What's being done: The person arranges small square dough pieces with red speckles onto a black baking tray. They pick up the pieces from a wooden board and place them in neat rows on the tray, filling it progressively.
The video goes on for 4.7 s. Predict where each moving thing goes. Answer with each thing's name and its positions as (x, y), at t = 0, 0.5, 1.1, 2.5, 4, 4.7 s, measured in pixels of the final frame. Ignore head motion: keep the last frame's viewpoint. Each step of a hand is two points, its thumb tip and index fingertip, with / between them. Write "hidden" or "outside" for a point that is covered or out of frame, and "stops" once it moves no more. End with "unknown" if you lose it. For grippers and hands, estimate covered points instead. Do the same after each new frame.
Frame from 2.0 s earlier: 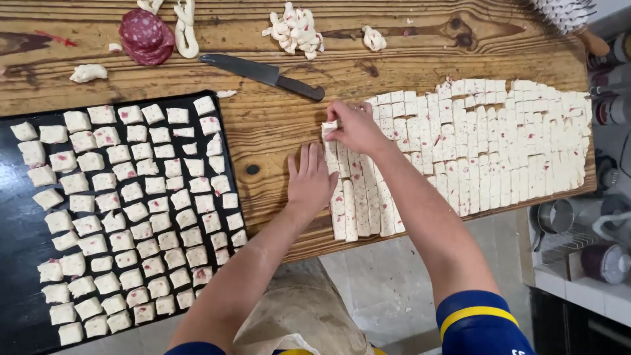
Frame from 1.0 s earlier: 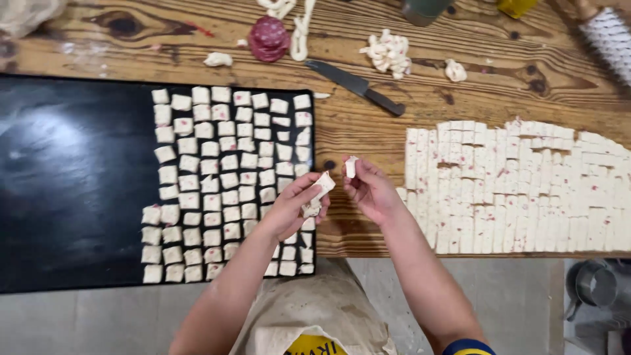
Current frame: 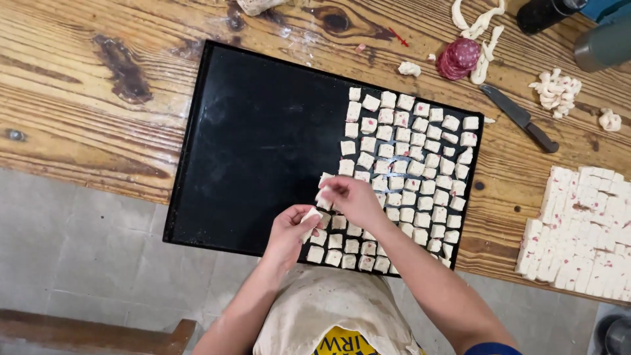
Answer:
speckled dough strip: (311, 221) (309, 200) (305, 188) (335, 128) hidden hidden
speckled dough strip: (527, 247) (527, 247) (527, 247) (527, 247) (526, 247) (478, 224)
left hand: (318, 219)/(315, 208) (307, 209)/(310, 189) (302, 190)/(306, 176) (337, 133)/(328, 132) (538, 273)/(521, 237) (486, 229)/(486, 223)
right hand: (321, 193)/(320, 185) (317, 178)/(311, 173) (322, 143)/(328, 134) (351, 113)/(352, 104) (525, 246)/(537, 226) (494, 217)/(486, 210)

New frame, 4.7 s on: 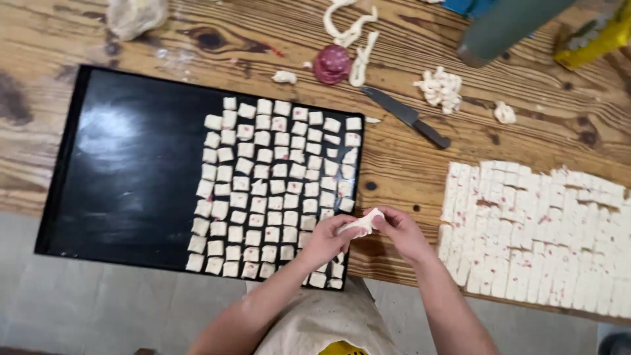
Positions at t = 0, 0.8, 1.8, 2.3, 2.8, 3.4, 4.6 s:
speckled dough strip: (361, 224) (143, 228) (129, 273) (137, 278) (136, 247) (152, 250) hidden
left hand: (360, 227)/(362, 222) (162, 229)/(166, 220) (144, 277)/(150, 260) (157, 279)/(162, 266) (151, 256)/(151, 238) (169, 251)/(167, 239) (231, 237)/(237, 234)
right hand: (371, 215)/(366, 209) (169, 139)/(170, 123) (153, 247)/(157, 232) (162, 237)/(167, 234) (161, 239)/(171, 234) (165, 222)/(173, 217) (418, 210)/(432, 199)

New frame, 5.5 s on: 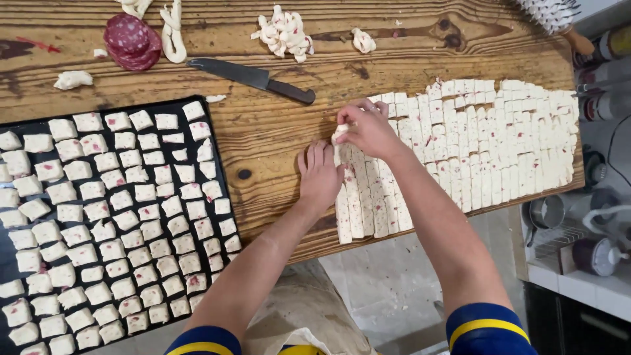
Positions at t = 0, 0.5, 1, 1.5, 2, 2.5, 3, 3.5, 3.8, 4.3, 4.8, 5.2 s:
speckled dough strip: (339, 143) (323, 158) (150, 311) outside outside outside outside outside outside outside hidden hidden
left hand: (345, 167)/(332, 146) (317, 173)/(324, 159) (146, 301)/(163, 281) outside outside outside outside outside outside outside (89, 278)/(114, 262) (345, 240)/(331, 209)
right hand: (334, 143)/(341, 125) (335, 150)/(335, 136) (177, 243)/(170, 240) outside outside outside outside outside outside outside (320, 215)/(325, 182) (339, 213)/(342, 202)

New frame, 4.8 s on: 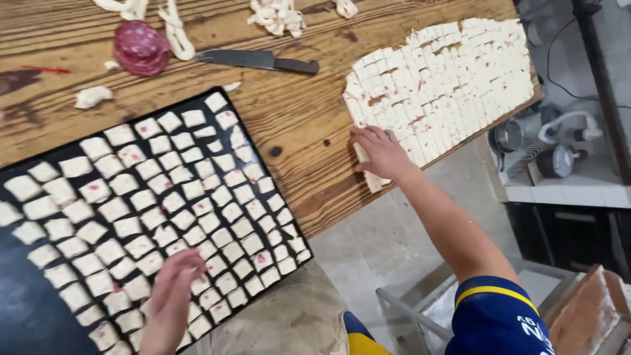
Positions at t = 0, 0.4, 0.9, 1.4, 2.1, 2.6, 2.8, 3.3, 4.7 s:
speckled dough strip: (369, 173) (373, 167) (341, 176) (155, 330) outside outside outside outside hidden
left hand: (187, 271)/(200, 254) (383, 186)/(363, 163) (344, 190)/(332, 180) (142, 334)/(133, 321) outside outside outside outside outside
right hand: (355, 170)/(351, 140) (370, 164)/(371, 154) (349, 163)/(341, 159) (123, 244)/(105, 248) outside outside outside outside (47, 346)/(49, 335)

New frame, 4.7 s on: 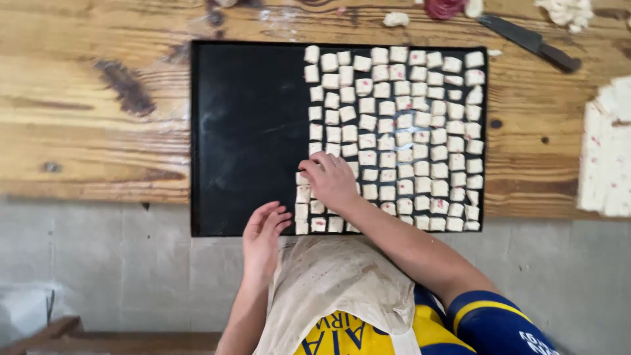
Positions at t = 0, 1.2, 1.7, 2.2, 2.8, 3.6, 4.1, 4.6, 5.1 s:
speckled dough strip: (591, 133) (593, 124) outside (499, 171) (319, 231) (291, 175) (293, 164) (293, 150) (300, 77)
left hand: (276, 214)/(277, 202) (609, 149)/(588, 118) (626, 157)/outside (509, 166)/(506, 156) (323, 226)/(319, 212) (292, 174)/(291, 163) (292, 166)/(291, 152) (292, 147)/(287, 143) (279, 133)/(277, 117)
right hand: (300, 171)/(303, 165) (586, 118)/(594, 103) outside (569, 131)/(564, 121) (314, 157)/(315, 146) (289, 126)/(292, 114) (290, 113)/(297, 105) (290, 100)/(293, 87) (293, 81)/(295, 71)

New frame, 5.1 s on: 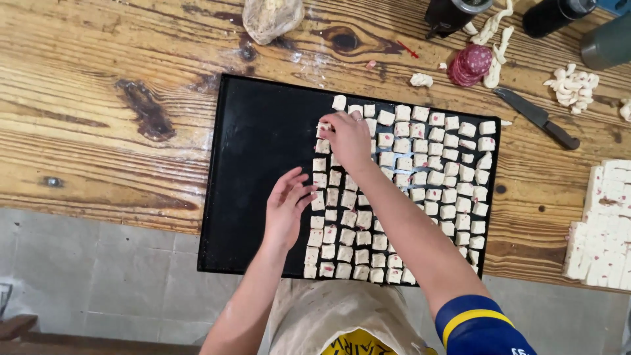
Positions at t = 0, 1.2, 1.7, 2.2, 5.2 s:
black baking tray: (347, 184) (347, 184) (347, 184) (347, 184) (283, 231)
speckled dough strip: (573, 249) (576, 256) (596, 257) (456, 212) hidden
left hand: (300, 186)/(299, 169) (559, 220)/(566, 191) (600, 275)/(597, 251) (471, 209)/(462, 200) outside
right hand: (317, 131)/(320, 122) (579, 250)/(587, 240) (629, 251)/(623, 237) (482, 212)/(472, 199) (403, 261)/(384, 265)

